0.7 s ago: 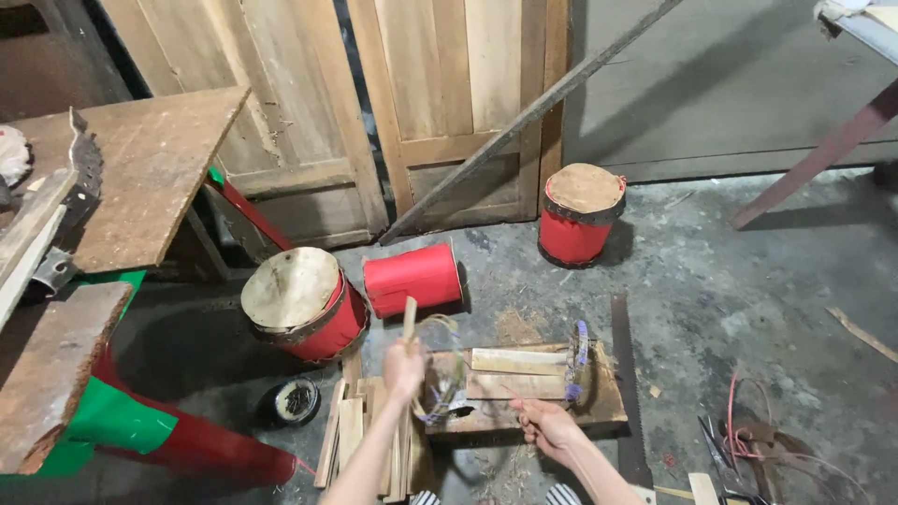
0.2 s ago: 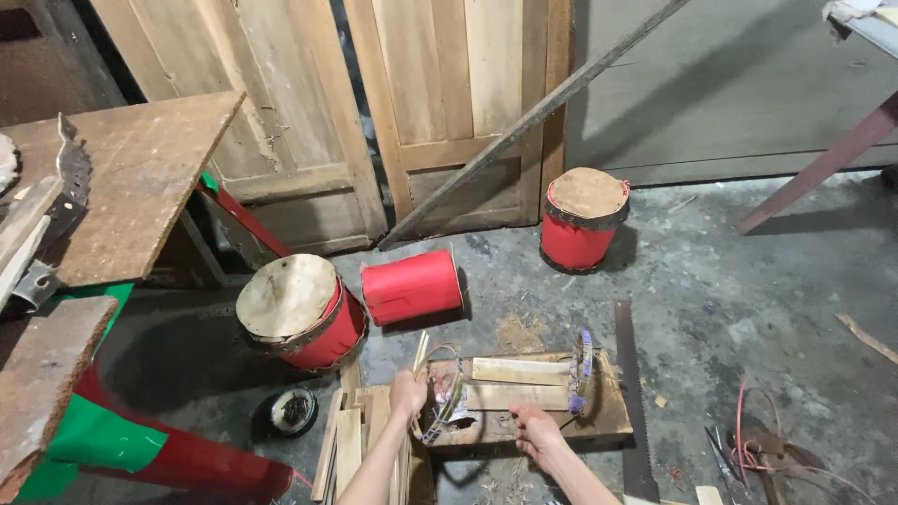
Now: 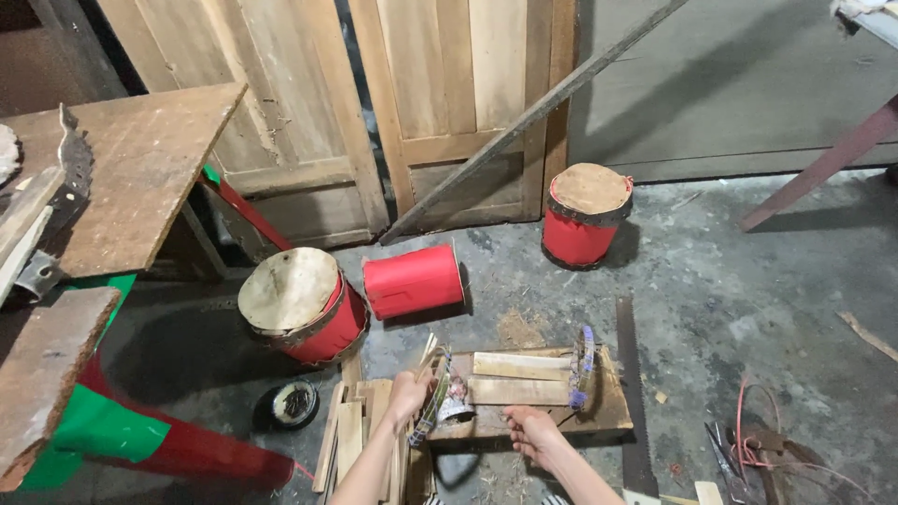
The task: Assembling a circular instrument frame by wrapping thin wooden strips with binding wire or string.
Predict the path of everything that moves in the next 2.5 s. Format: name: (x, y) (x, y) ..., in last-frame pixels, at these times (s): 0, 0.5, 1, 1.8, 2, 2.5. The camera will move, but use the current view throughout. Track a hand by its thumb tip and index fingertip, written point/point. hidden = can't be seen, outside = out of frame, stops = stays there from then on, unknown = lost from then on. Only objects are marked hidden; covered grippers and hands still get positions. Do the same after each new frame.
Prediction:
hoop of thin wooden strips: (432, 394) (450, 408) (464, 442) (471, 400) (482, 392) (501, 397)
left hand: (428, 369)/(432, 384) (430, 344)/(423, 347) (430, 347)/(429, 354) (436, 323)/(432, 333) (443, 318)/(438, 328) (458, 325)/(458, 332)
right hand: (514, 413)/(504, 410) (530, 350)/(508, 357) (470, 426)/(467, 322) (540, 328)/(524, 392) (555, 323)/(537, 384) (543, 321)/(558, 390)

